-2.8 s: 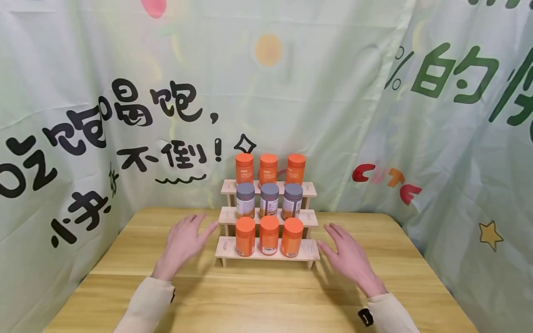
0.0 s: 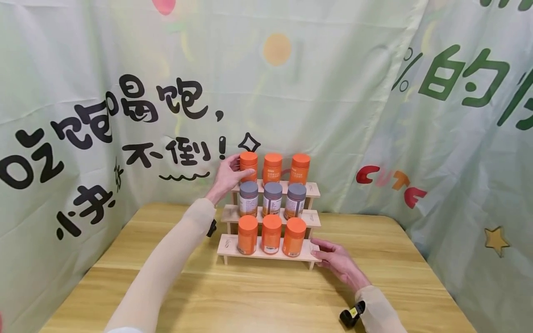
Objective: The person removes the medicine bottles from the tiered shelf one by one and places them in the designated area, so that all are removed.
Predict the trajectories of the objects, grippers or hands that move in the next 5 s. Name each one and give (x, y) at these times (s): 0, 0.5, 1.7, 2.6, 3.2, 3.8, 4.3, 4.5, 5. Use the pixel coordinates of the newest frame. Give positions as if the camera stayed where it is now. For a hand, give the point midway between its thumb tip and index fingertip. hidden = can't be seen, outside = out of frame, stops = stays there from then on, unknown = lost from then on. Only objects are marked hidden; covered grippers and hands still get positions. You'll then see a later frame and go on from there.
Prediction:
orange medicine bottle: (248, 167) (247, 165) (216, 172) (206, 192) (202, 206) (202, 211) (205, 213) stops
left hand: (254, 162) (252, 158) (219, 163) (207, 185) (205, 199) (205, 204) (208, 205) (210, 206) (213, 204)

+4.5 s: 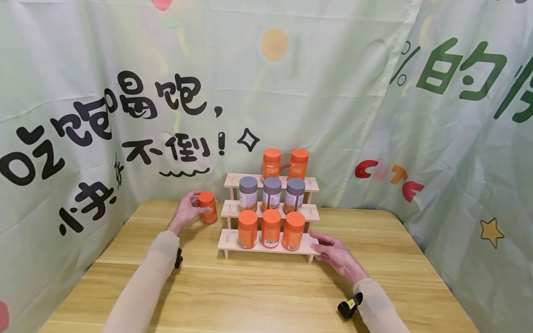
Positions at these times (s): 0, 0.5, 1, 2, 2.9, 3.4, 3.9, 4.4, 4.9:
orange medicine bottle: (272, 164) (272, 164) (272, 164) (272, 164) (271, 163) (271, 163) (268, 159) (252, 152) (228, 153)
left hand: (210, 202) (213, 200) (216, 176) (255, 162) (272, 154) (278, 159) (274, 151) (257, 141) (232, 142)

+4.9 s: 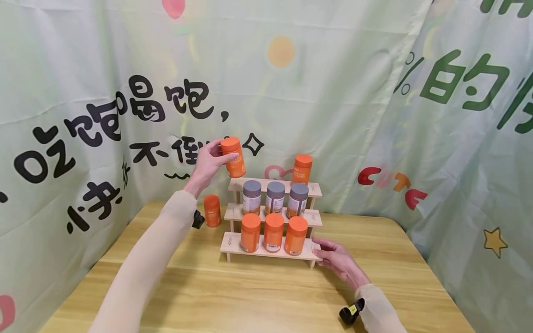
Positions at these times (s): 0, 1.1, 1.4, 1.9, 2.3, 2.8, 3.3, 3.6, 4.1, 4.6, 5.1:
orange medicine bottle: (233, 157) (214, 173) (207, 178) (195, 188) (191, 193) (189, 201) (190, 208) stops
left hand: (238, 146) (217, 162) (211, 169) (198, 179) (193, 183) (192, 192) (192, 201) stops

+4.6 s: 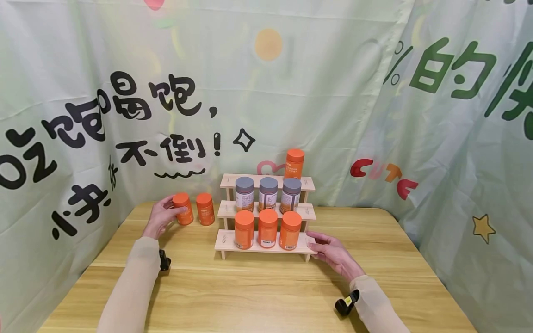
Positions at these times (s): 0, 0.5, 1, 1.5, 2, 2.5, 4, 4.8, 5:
left hand: (185, 203) (185, 203) (180, 194) (182, 180) (206, 169) (237, 158) (297, 153) (300, 156) (301, 155)

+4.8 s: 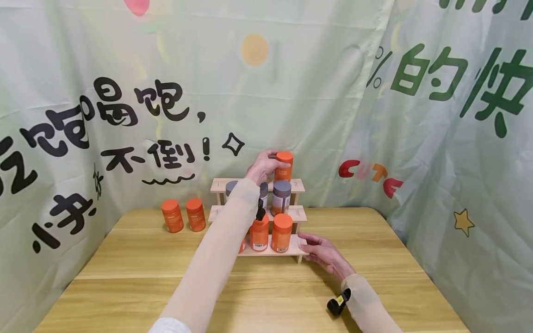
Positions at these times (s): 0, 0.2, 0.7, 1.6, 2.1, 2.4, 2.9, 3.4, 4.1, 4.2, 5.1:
orange medicine bottle: (284, 166) (283, 167) (285, 162) (274, 150) (248, 152) (229, 158) (208, 172) (198, 180) (178, 196) (175, 198) (155, 211)
left hand: (289, 158) (290, 157) (292, 150) (278, 136) (252, 136) (233, 143) (212, 157) (201, 165) (179, 183) (176, 185) (156, 200)

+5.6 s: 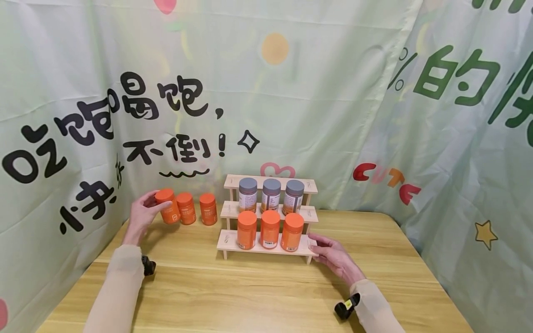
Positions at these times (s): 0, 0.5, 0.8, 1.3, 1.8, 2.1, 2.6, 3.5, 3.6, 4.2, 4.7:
left hand: (167, 196) (164, 199) (163, 201) (162, 201) (160, 197) (159, 186) (195, 186) (239, 190) (242, 190) (251, 188) (248, 190)

